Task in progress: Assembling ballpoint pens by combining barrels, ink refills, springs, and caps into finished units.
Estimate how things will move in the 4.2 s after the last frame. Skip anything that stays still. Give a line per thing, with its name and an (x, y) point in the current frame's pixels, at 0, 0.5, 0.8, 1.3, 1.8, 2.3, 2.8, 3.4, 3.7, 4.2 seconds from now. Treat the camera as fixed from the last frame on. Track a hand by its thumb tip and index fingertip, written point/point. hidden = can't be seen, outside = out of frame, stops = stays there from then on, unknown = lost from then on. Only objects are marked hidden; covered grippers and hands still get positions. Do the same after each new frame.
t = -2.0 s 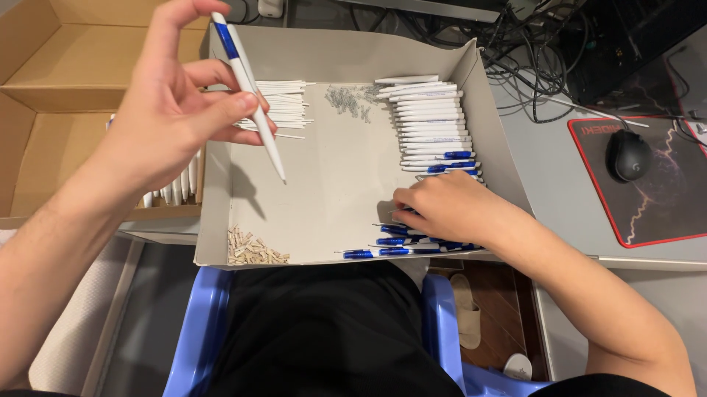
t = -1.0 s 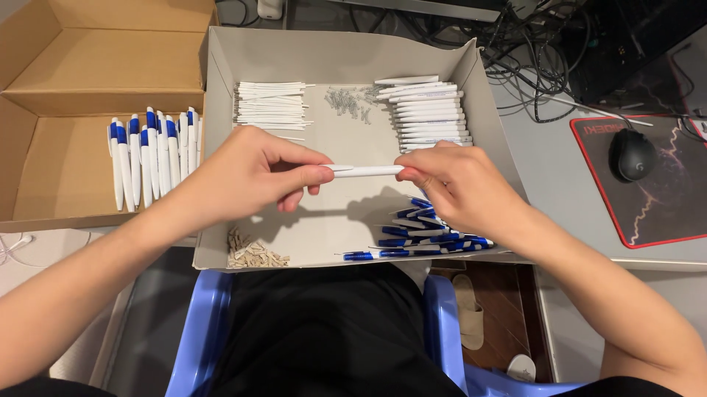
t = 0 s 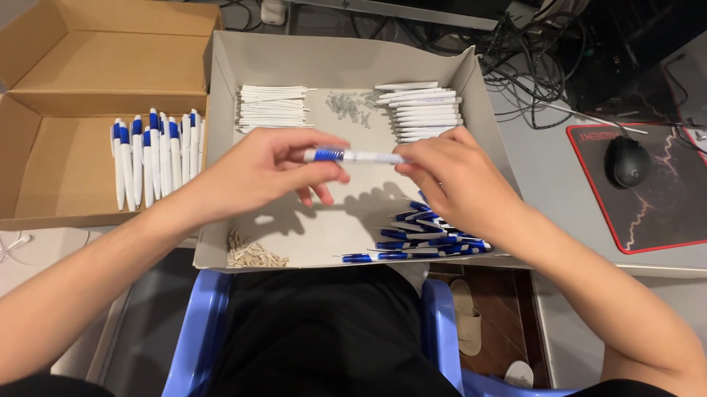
white pen barrel: (392, 159) (399, 160) (401, 164) (398, 178) (398, 175) (395, 183) (396, 172) (397, 171) (394, 174) (391, 175)
blue pen cap with white clip: (326, 156) (336, 166) (340, 173) (340, 193) (334, 176) (334, 187) (333, 172) (329, 170) (329, 175) (330, 184)
left hand: (336, 174)/(357, 149) (327, 173)/(335, 190) (321, 186)/(349, 167) (328, 204)/(347, 188) (315, 182)/(334, 173) (319, 197)/(332, 184) (321, 177)/(330, 188) (328, 183)/(335, 163) (328, 189)/(330, 173) (333, 194)/(333, 178)
right hand: (403, 169)/(396, 159) (411, 161)/(404, 157) (409, 167)/(400, 162) (400, 183)/(390, 176) (403, 183)/(395, 178) (405, 191)/(398, 182) (406, 168)/(401, 161) (411, 179)/(391, 165) (408, 176)/(403, 177) (401, 173)/(388, 176)

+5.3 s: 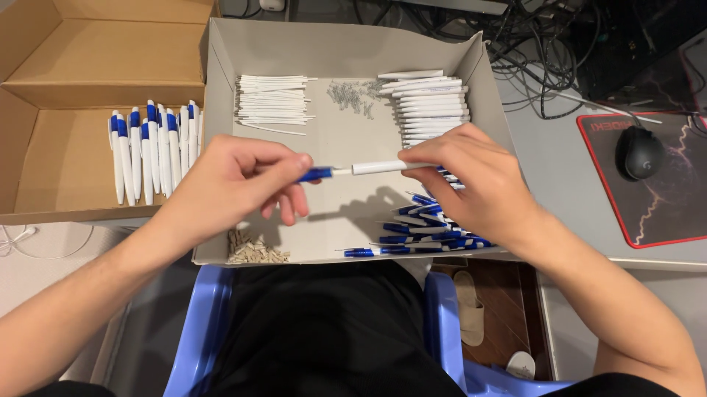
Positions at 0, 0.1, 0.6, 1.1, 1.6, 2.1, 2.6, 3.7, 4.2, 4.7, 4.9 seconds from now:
white pen barrel: (400, 165) (400, 166) (407, 162) (405, 166) (403, 166) (397, 180) (404, 182) (419, 167) (399, 172) (398, 176) (398, 180)
blue pen cap with white clip: (316, 173) (326, 175) (320, 154) (314, 158) (315, 181) (322, 199) (311, 161) (354, 144) (328, 128) (330, 129) (338, 134)
small beige plastic click piece: hidden hidden (348, 163) (348, 216) (348, 216) (348, 216) (348, 216) hidden (374, 148) (374, 151) (377, 155)
left hand: (310, 164)/(313, 198) (318, 168)/(325, 187) (306, 158)/(312, 158) (340, 175)/(347, 162) (339, 183)/(358, 180) (349, 192)/(348, 196) (350, 205)/(351, 191) (354, 168)/(348, 168) (367, 145)/(355, 144) (367, 143)/(358, 142) (371, 150)/(368, 146)
right hand: (409, 165)/(405, 158) (406, 169)/(402, 159) (409, 170)/(401, 159) (407, 173)/(398, 165) (409, 174)/(401, 165) (406, 183)/(395, 178) (407, 186)/(397, 181) (417, 178)/(417, 171) (405, 188)/(384, 149) stops

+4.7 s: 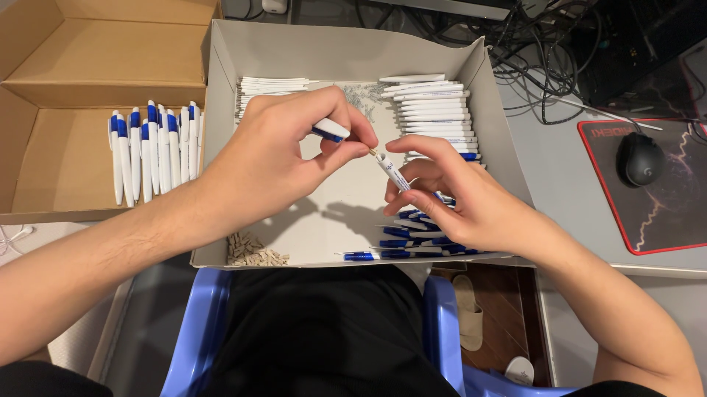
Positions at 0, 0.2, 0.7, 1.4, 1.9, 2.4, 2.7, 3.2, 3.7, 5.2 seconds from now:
white pen barrel: (398, 179) (397, 183) (397, 186) (395, 188) (405, 187) (407, 188) (401, 183) (395, 194) (407, 195) (415, 172)
blue pen cap with white clip: (329, 130) (337, 135) (349, 145) (321, 122) (309, 109) (327, 142) (336, 151) (342, 168) (342, 176) (345, 170)
left hand: (367, 144)/(357, 144) (371, 152)/(367, 148) (379, 162)/(363, 152) (372, 156)/(312, 152) (359, 139)/(302, 138) (346, 147)/(340, 147) (335, 161)/(355, 158) (338, 173)/(365, 175) (340, 185)/(357, 177) (344, 182)/(364, 163)
right hand: (408, 193)/(390, 154) (405, 196)/(388, 153) (402, 200)/(384, 143) (401, 204)/(384, 149) (406, 198)/(389, 153) (404, 192)/(387, 153) (405, 194)/(376, 157) (403, 204)/(363, 171) (402, 199)/(386, 183) (417, 180)/(398, 162)

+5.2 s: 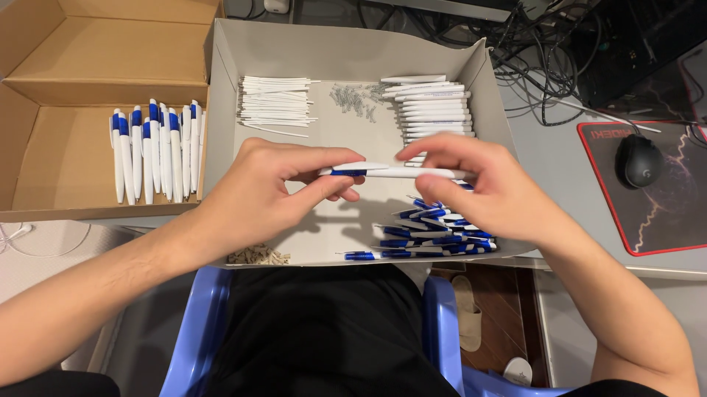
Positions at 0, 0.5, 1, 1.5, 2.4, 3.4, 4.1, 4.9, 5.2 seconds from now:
white pen barrel: (418, 172) (412, 165) (406, 163) (403, 163) (398, 167) (385, 174) (320, 86) (119, 112) (92, 129)
blue pen cap with white clip: (348, 170) (341, 164) (336, 160) (334, 161) (331, 161) (342, 136) (233, 45) (76, 33) (63, 52)
left hand: (348, 181)/(367, 162) (344, 176)/(358, 162) (339, 172)/(354, 158) (336, 170)/(353, 162) (336, 172)/(353, 164) (340, 149)/(334, 118) (237, 57)/(225, 25) (69, 24)/(71, 13) (48, 17)/(73, 28)
right hand: (419, 180)/(401, 162) (420, 181)/(412, 153) (423, 169)/(403, 160) (432, 161)/(405, 168) (435, 154)/(410, 189) (401, 196)/(400, 212) (405, 183)/(389, 174) (412, 173)/(399, 167) (411, 175)/(399, 169)

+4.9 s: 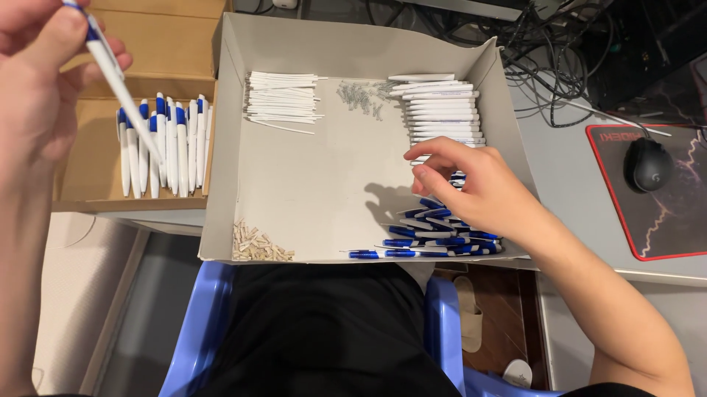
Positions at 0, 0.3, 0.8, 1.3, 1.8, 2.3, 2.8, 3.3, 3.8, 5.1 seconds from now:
white pen barrel: (128, 105) (100, 121) (141, 114) (157, 130) stops
blue pen cap with white clip: (86, 24) (73, 43) (110, 40) (130, 68) (147, 92) (161, 112) stops
thin white ink refill: (281, 128) (281, 128) (281, 128) (281, 128) (281, 128) (291, 138) (299, 127) (303, 140) (300, 145) (297, 140)
left hand: (80, 15)/(82, 4) (60, 7)/(84, 19) (111, 10)/(125, 20) (197, 106)/(201, 113) (283, 114)/(280, 119) (283, 129)/(281, 134) (301, 135)/(309, 138) (306, 135)/(324, 139) (301, 139)/(312, 147) (304, 137)/(308, 145)
right hand: (421, 171)/(407, 165) (420, 173)/(408, 167) (420, 178)/(409, 170) (423, 179)/(418, 186) (425, 176)/(419, 185) (418, 108)/(417, 114) (386, 107)/(394, 114) (379, 107)/(390, 107) (383, 108)/(386, 109) (377, 85)/(376, 89)

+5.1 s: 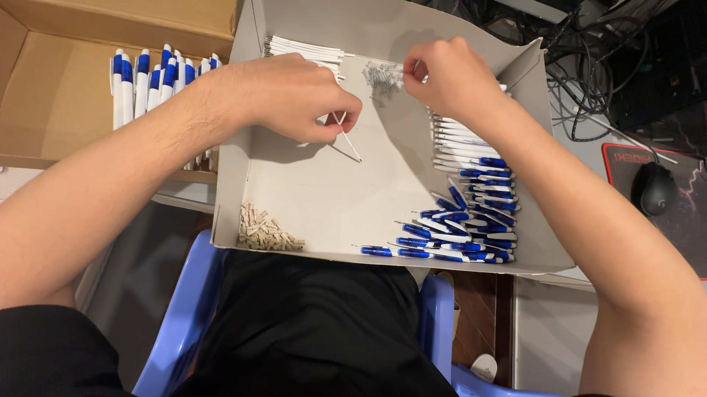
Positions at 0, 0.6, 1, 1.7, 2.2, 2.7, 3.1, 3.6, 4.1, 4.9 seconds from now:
thin white ink refill: (342, 131) (343, 131) (344, 131) (348, 132) (378, 54) (380, 9) (409, 8) (411, 18) (414, 31) (417, 28)
small metal spring: hidden (397, 89) (396, 78) (395, 88) (403, 80) (410, 76) (433, 60) (443, 83) (449, 82) (452, 96)
left hand: (335, 125)/(335, 132) (338, 124)/(332, 133) (338, 124)/(333, 132) (341, 121)/(326, 128) (378, 92)/(350, 79) (398, 85)/(364, 40) (422, 75)/(391, 36) (418, 65)/(415, 78) (437, 95)/(387, 59) (449, 106)/(405, 77)
right hand: (413, 76)/(410, 80) (402, 89)/(410, 92) (407, 82)/(394, 87) (398, 89)/(415, 87) (407, 78)/(410, 81) (416, 70)/(430, 59) (440, 58)/(454, 49) (448, 82)/(457, 71) (455, 80)/(456, 77) (461, 71)/(453, 115)

